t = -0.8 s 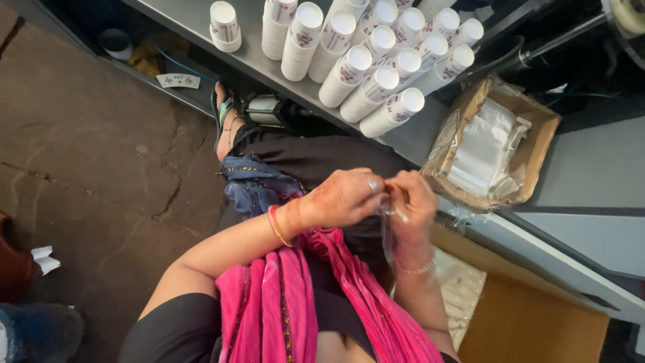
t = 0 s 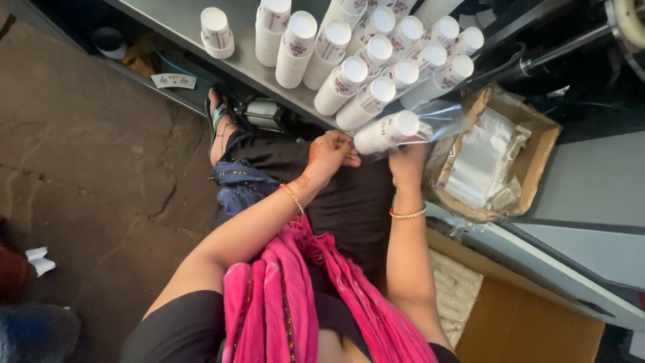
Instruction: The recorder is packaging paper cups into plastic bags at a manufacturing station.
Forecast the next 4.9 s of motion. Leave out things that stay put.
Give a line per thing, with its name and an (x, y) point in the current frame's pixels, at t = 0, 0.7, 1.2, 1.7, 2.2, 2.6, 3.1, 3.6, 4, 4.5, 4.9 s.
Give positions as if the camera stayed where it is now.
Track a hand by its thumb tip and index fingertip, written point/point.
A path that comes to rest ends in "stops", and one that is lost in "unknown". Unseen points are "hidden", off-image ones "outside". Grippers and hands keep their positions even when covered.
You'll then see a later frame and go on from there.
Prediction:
stack of white paper cups: (386, 132) (357, 230) (372, 230) (355, 247) (471, 339) stops
clear plastic bag: (418, 126) (360, 220) (382, 223) (365, 239) (471, 339) stops
stack of white paper cups: (439, 81) (439, 81) (439, 81) (439, 81) (439, 81) (439, 81) (439, 81) (440, 86) (391, 133) (391, 127) (391, 127)
clear plastic bag: hidden hidden hidden hidden hidden (491, 140) (419, 190) (366, 205) (370, 199) (394, 209) (398, 229)
left hand: (349, 139)/(353, 139) (384, 167)/(385, 160) (381, 245)/(401, 207) (395, 245)/(393, 227) (389, 209)/(382, 203) (380, 200)/(374, 196) (419, 156)/(416, 160) (375, 163)/(366, 158) (356, 149)/(357, 148) (383, 175)/(390, 165) (389, 213)/(381, 206)
right hand: (392, 141)/(398, 130) (390, 197)/(396, 195) (412, 184)/(426, 187) (380, 259)/(396, 232) (477, 235)/(477, 231) (463, 150)/(466, 147) (439, 198)/(436, 195) (448, 86)/(466, 76) (407, 141)/(424, 133) (402, 189)/(401, 187) (388, 178)/(390, 182)

